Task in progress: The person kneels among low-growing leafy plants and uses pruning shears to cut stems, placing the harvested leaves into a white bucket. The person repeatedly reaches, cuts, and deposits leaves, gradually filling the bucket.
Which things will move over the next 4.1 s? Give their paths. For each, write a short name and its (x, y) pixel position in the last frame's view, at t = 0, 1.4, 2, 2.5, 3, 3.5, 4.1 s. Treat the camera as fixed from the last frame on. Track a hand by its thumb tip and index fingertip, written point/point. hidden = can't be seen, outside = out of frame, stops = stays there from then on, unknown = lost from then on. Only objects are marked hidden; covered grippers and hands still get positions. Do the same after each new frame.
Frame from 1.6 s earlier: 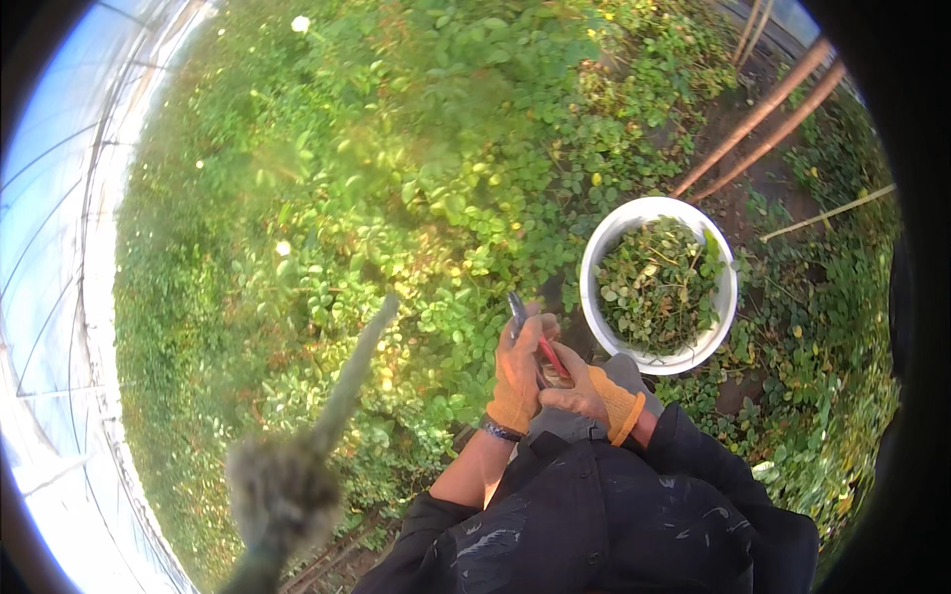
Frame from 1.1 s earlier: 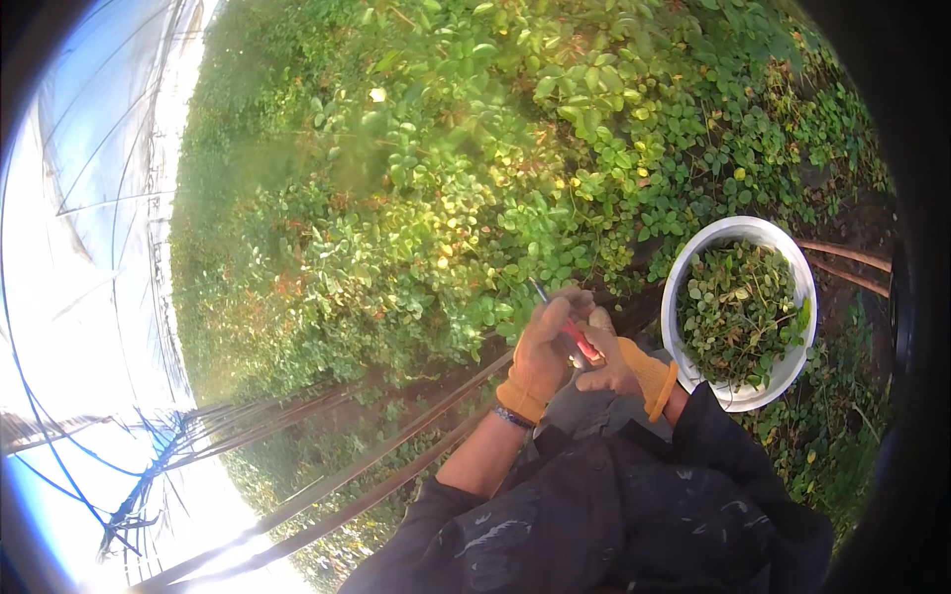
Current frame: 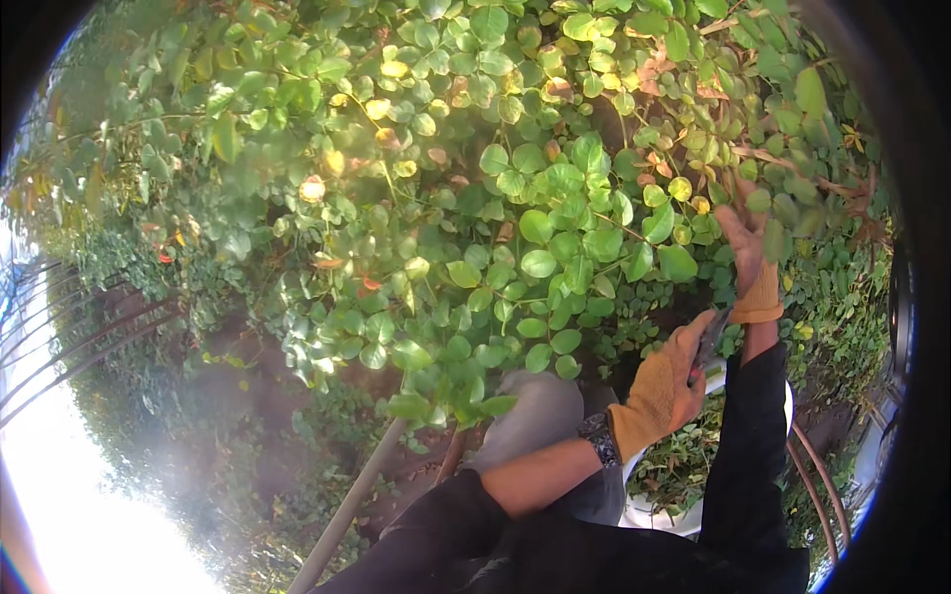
red-handled pruning shears: (707, 345) (707, 377) (674, 317) (664, 312) (651, 302) (649, 291) (645, 288)
long stem with pale green leaves: hidden hidden hidden (783, 267) (743, 125) (773, 138) (801, 371)
left hand: (693, 371)/(700, 305) (687, 384)/(733, 343) (672, 333)/(685, 276) (689, 341)/(676, 270) (685, 331)/(663, 256) (683, 321)/(663, 254) (684, 327)/(661, 246)
right hand: (726, 210)/(735, 183) (630, 127)/(632, 94) (629, 154)/(606, 141) (740, 306)/(734, 296) (699, 146)/(704, 143) (756, 183)/(747, 159) (748, 384)/(750, 381)

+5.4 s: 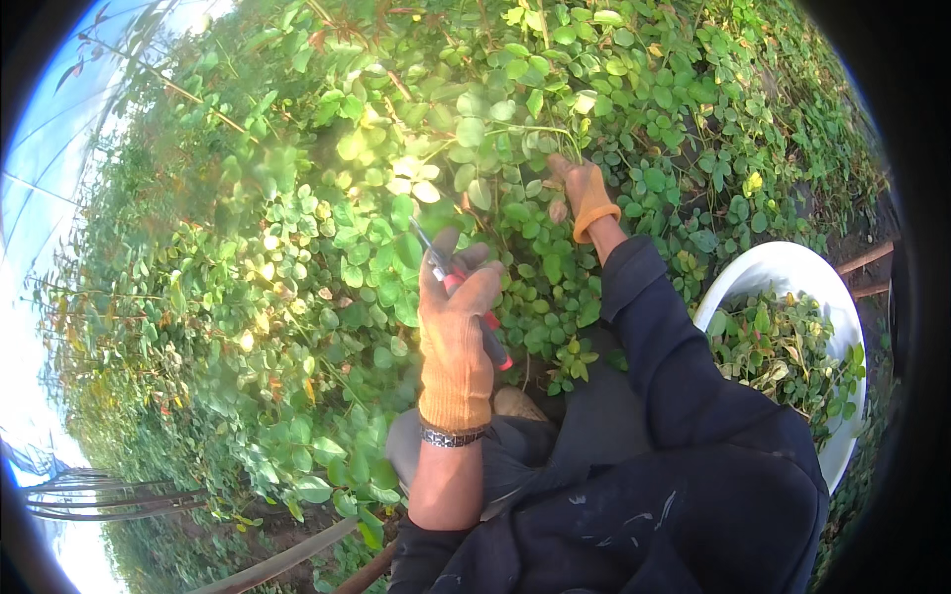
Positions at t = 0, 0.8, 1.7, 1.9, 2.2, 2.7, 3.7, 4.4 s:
red-handled pruning shears: (449, 278) (547, 188) (558, 189) (564, 204) (571, 222) (537, 255) (481, 238) (479, 242)
long stem with pale green leaves: (513, 137) (543, 81) (566, 77) (587, 69) (716, 168) (730, 394) stops
left hand: (488, 270)/(452, 238) (559, 180)/(577, 184) (563, 168)/(577, 180) (573, 192)/(583, 206) (593, 214)/(592, 219) (558, 252)/(552, 244) (506, 223)/(501, 216) (502, 233)/(495, 226)
right hand: (559, 156)/(551, 157) (605, 124)/(582, 134) (611, 126)/(590, 131) (657, 131)/(632, 135) (789, 265)/(776, 266) (758, 443)/(762, 442) (758, 228)/(755, 205) (660, 119)/(654, 113)

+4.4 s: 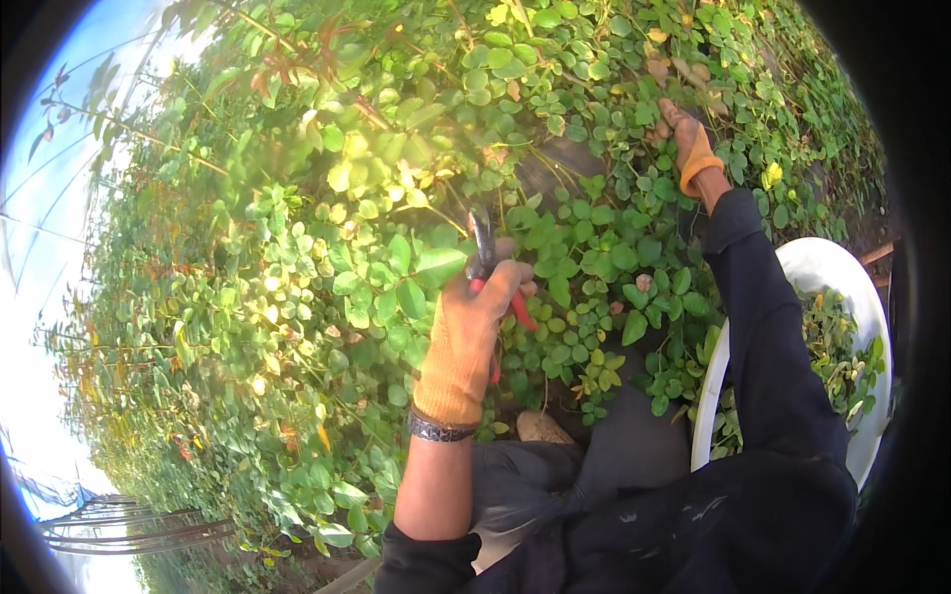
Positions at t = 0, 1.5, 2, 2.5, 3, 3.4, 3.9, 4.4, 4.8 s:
red-handled pruning shears: (486, 273) (475, 259) (462, 254) (457, 277) (460, 282) (459, 288) (455, 290) (439, 298) (436, 285)
bunch of green leafy sprigs: hidden hidden hidden hidden (676, 76) (745, 71) (707, 85) (729, 103) (875, 218)
left hand: (509, 264)/(503, 252) (489, 239)/(494, 230) (476, 242)/(477, 225) (482, 269)/(472, 253) (482, 268)/(493, 273) (487, 278)/(478, 265) (480, 277)/(466, 272) (457, 284)/(452, 271) (448, 270)/(447, 245)
right hand: (667, 111)/(660, 105) (656, 248)/(640, 248) (653, 121)/(659, 116) (593, 80)/(595, 76) (689, 100)/(678, 107) (739, 89)/(733, 101) (710, 104)/(714, 109) (751, 102)/(741, 91) (856, 255)/(858, 238)

